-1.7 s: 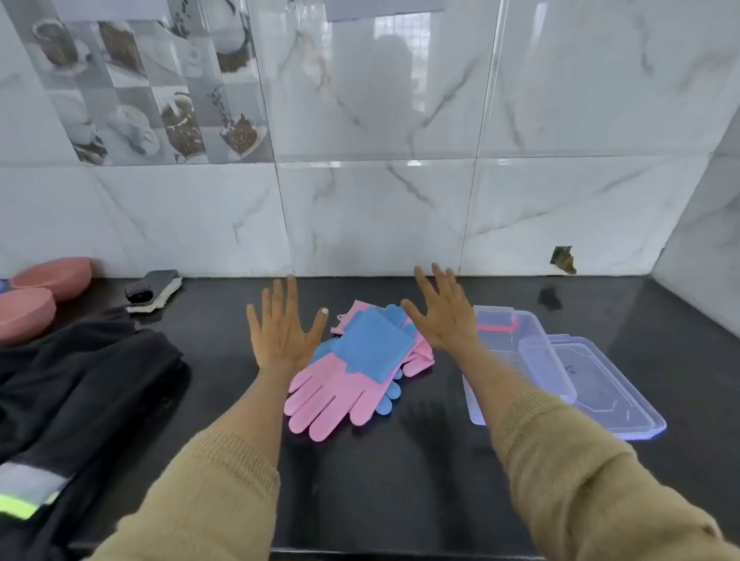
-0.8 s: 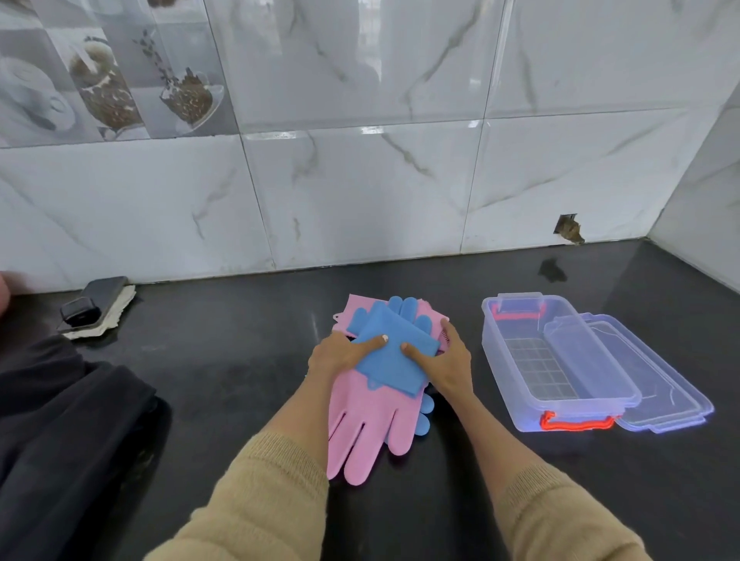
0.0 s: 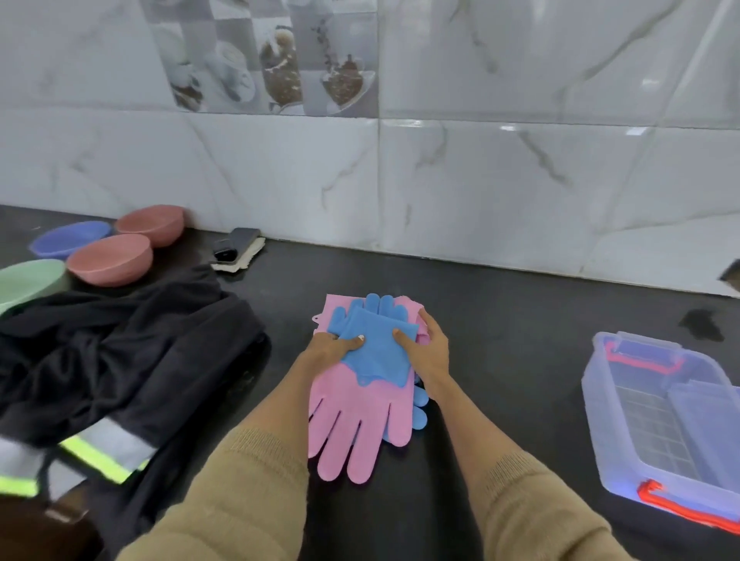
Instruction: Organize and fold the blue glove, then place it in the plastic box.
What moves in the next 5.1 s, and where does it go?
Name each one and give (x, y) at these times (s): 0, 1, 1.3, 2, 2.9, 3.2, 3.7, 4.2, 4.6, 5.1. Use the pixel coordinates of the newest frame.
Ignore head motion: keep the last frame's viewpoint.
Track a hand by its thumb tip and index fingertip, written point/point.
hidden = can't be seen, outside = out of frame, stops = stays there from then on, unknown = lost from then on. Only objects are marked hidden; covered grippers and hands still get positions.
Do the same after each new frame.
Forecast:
blue silicone glove: (376, 340) (341, 338) (416, 341) (491, 354) (524, 408) (503, 403) (477, 396) (452, 393) (452, 399) (449, 389)
blue silicone glove: (417, 405) (296, 418) stops
pink silicone glove: (361, 405) (322, 402) (322, 402) (322, 402) (322, 402) (322, 402) (322, 402) (322, 402) (322, 402) (303, 405)
pink silicone glove: (347, 310) (302, 328) stops
left hand: (366, 337)/(355, 342) (327, 316)/(314, 331) (409, 318)/(403, 321) (530, 371)/(528, 370) (489, 313)/(521, 342) (486, 391)/(493, 359) (458, 399)/(469, 384) (415, 349)/(411, 359) (402, 349)/(395, 350) (366, 374)/(361, 351)
right hand: (395, 329)/(418, 311) (378, 322)/(375, 328) (454, 335)/(450, 346) (486, 323)/(495, 350) (522, 318)/(475, 345) (498, 372)/(478, 338) (490, 345)/(503, 344) (484, 358)/(485, 349) (486, 362)/(478, 349) (362, 404)/(367, 403)

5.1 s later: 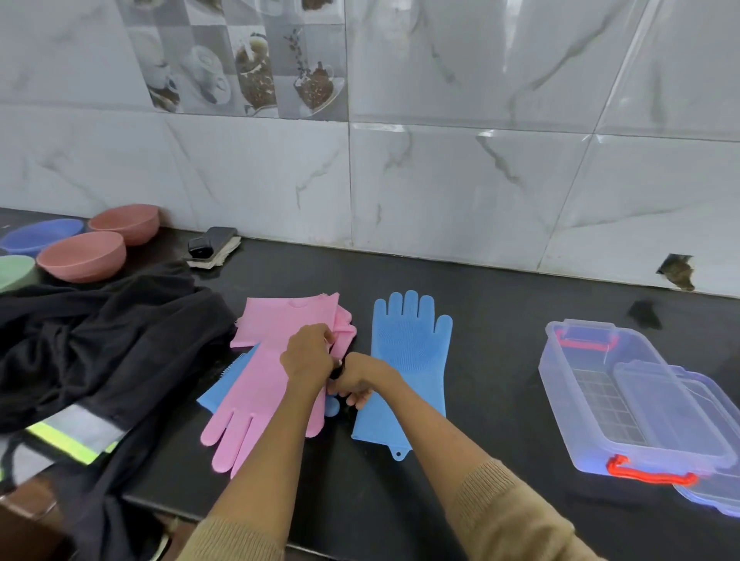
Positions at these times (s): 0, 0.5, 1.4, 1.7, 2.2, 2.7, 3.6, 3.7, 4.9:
blue silicone glove: (231, 382) (338, 398) (460, 368) (447, 383) (471, 401) (486, 403) (471, 421) (474, 421) (499, 378)
pink silicone glove: (269, 382) (276, 379) (289, 383) stops
left hand: (335, 360)/(330, 339) (317, 343)/(332, 345) (427, 357)/(428, 341) (415, 371)/(418, 364) (501, 367)/(481, 394) (496, 370)/(501, 361) (465, 358)/(469, 360) (462, 356)/(459, 359) (453, 326)/(447, 335)
right hand: (330, 388)/(336, 388) (351, 363)/(340, 376) (544, 292)/(513, 310) (507, 321)/(513, 341) (499, 371)/(486, 376) (504, 353)/(499, 349) (511, 363)/(534, 352) (517, 373)/(533, 364) (518, 335)/(533, 332)

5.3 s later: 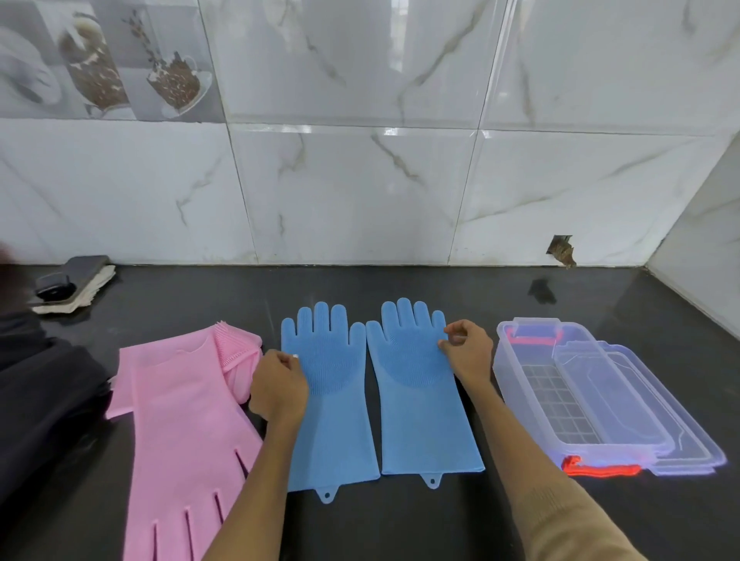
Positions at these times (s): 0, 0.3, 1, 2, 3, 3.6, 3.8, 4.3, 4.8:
blue silicone glove: (330, 399) (327, 400) (331, 386) (417, 391) (381, 405) (381, 404) (381, 404) (371, 378) (371, 349)
blue silicone glove: (421, 393) (423, 392) (423, 392) (423, 392) (385, 416) (383, 415) (382, 416) (372, 383) (370, 335)
left hand: (288, 353)/(287, 361) (291, 372)/(282, 379) (323, 370)/(307, 340) (379, 368)/(377, 379) (346, 376)/(337, 392) (347, 420)/(335, 433) (353, 412)/(341, 406) (337, 409)/(351, 391) (336, 383)/(347, 395)
right hand: (443, 340)/(447, 332) (367, 365)/(371, 358) (344, 363)/(342, 345) (448, 366)/(449, 372) (414, 383)/(421, 387) (439, 431)/(417, 424) (429, 433)/(416, 428) (411, 398)/(405, 401) (407, 365)/(396, 365)

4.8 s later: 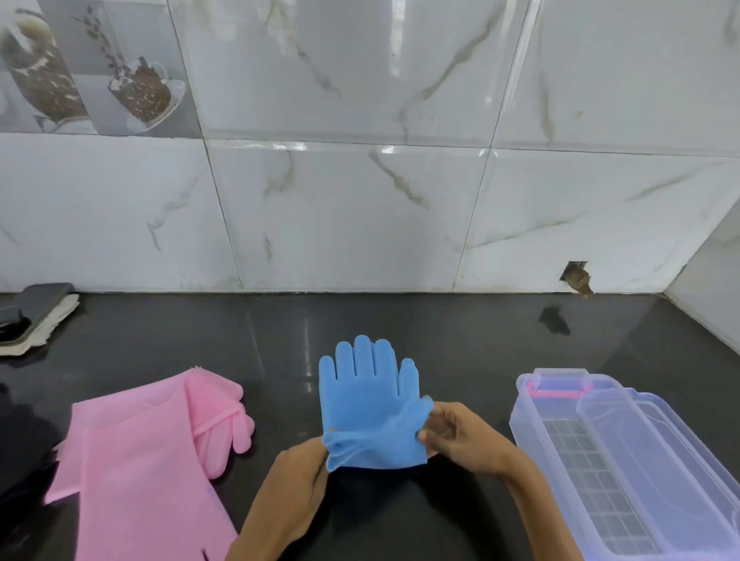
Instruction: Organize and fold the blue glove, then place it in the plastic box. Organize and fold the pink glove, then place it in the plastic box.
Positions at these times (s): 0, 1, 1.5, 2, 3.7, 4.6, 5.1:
blue silicone glove: (370, 411) (362, 386) (349, 422) (456, 404) (595, 441) (602, 474) (602, 474)
blue silicone glove: (370, 414) (361, 385) (348, 425) (459, 410) (597, 442) (602, 477) (602, 477)
pink silicone glove: (148, 486) (148, 486) (148, 486) (148, 486) (148, 486) (148, 486) (153, 513)
left hand: (329, 449)/(341, 467) (327, 367)/(317, 396) (316, 398)/(317, 416) (418, 365)/(430, 368) (599, 446)/(570, 411) (339, 401)/(329, 367) (229, 490)/(207, 417)
right hand: (412, 429)/(399, 429) (391, 363)/(404, 388) (379, 387)/(375, 403) (493, 366)/(484, 373) (591, 489)/(596, 428) (366, 407)/(377, 367) (276, 466)/(273, 448)

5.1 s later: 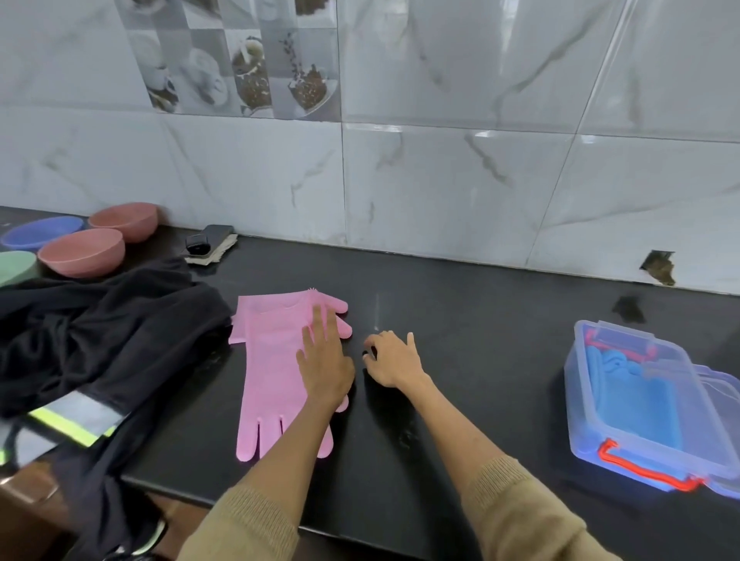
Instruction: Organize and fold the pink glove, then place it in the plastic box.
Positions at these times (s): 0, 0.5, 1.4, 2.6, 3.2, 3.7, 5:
pink silicone glove: (281, 372) (319, 384) (428, 303) (409, 361) (364, 360) (360, 353) (360, 353)
pink silicone glove: (283, 310) (283, 310) (283, 310) (283, 310) (283, 310) (287, 316) (442, 362)
left hand: (335, 359)/(327, 308) (309, 328)/(333, 317) (424, 253)/(439, 264) (375, 356)/(371, 360) (326, 350)/(324, 356) (314, 317)/(318, 320) (411, 336)/(406, 335)
right hand: (367, 353)/(364, 345) (355, 351)/(352, 329) (451, 322)/(438, 324) (438, 367)/(447, 367) (395, 358)/(404, 360) (330, 327)/(345, 327) (503, 330)/(525, 334)

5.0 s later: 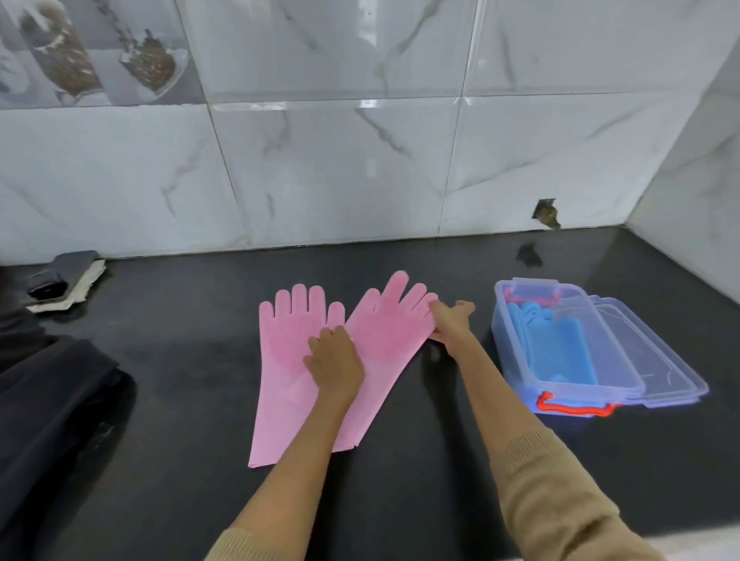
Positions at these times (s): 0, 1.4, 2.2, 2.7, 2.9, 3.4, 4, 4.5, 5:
pink silicone glove: (291, 372) (304, 377) (304, 363) (383, 342) (386, 347) (395, 347) (398, 368) (407, 356) (402, 361)
pink silicone glove: (382, 353) (393, 368) (406, 408) stops
left hand: (345, 337)/(339, 335) (303, 344)/(298, 346) (284, 333)/(281, 317) (366, 338)/(365, 309) (363, 341)/(357, 315) (360, 342)/(358, 316) (368, 335)/(373, 319) (368, 338)/(364, 333) (364, 349)/(360, 362)
right hand: (432, 305)/(453, 303) (392, 323)/(393, 320) (317, 345)/(319, 320) (421, 327)/(412, 302) (413, 343)/(418, 329) (419, 362)/(423, 331) (433, 336)/(438, 344) (437, 315)/(442, 323) (431, 337)/(440, 344)

